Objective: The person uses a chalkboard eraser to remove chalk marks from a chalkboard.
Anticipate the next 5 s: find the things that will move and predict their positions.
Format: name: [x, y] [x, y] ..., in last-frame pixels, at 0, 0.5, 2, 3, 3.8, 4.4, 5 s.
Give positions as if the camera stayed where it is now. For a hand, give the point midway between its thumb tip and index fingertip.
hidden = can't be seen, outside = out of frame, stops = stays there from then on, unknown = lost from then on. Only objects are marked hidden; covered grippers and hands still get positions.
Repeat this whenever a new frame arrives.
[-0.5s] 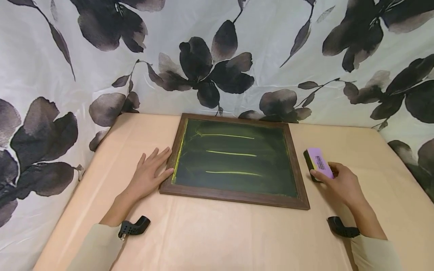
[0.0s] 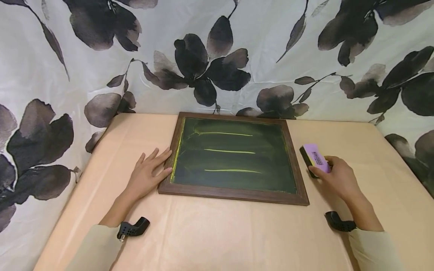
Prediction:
purple chalkboard eraser: [315, 160] [312, 148] [255, 132] [203, 131] [255, 133] [265, 133] [224, 128]
right hand: [323, 163] [321, 152] [262, 135] [212, 134] [263, 137] [273, 137] [232, 131]

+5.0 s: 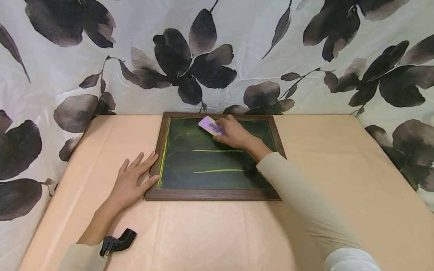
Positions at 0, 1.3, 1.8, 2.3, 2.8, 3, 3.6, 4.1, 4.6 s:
purple chalkboard eraser: [212, 127] [238, 129] [259, 131] [262, 140] [256, 140] [251, 140] [219, 143] [187, 144] [192, 145]
right hand: [220, 130] [247, 133] [268, 135] [271, 141] [264, 141] [258, 142] [225, 148] [195, 151] [200, 151]

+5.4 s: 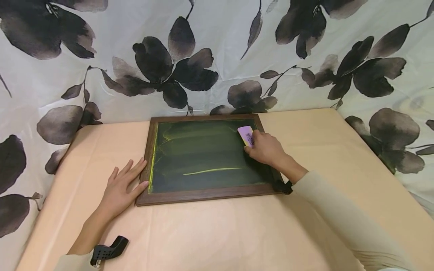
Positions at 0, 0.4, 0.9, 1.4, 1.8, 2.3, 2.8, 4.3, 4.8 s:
purple chalkboard eraser: [247, 138] [240, 137] [200, 140] [168, 146] [173, 147] [217, 138] [249, 139] [236, 156] [202, 159]
right hand: [256, 143] [247, 143] [208, 145] [175, 151] [181, 152] [224, 145] [256, 145] [245, 162] [212, 167]

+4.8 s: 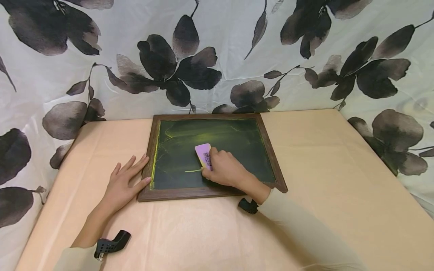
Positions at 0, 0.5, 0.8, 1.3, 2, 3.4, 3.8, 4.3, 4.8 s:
purple chalkboard eraser: [205, 157] [173, 159] [165, 161] [195, 160] [257, 155] [172, 162] [202, 161] [253, 159] [280, 141]
right hand: [214, 164] [182, 167] [174, 169] [204, 167] [262, 161] [180, 170] [209, 167] [259, 164] [284, 148]

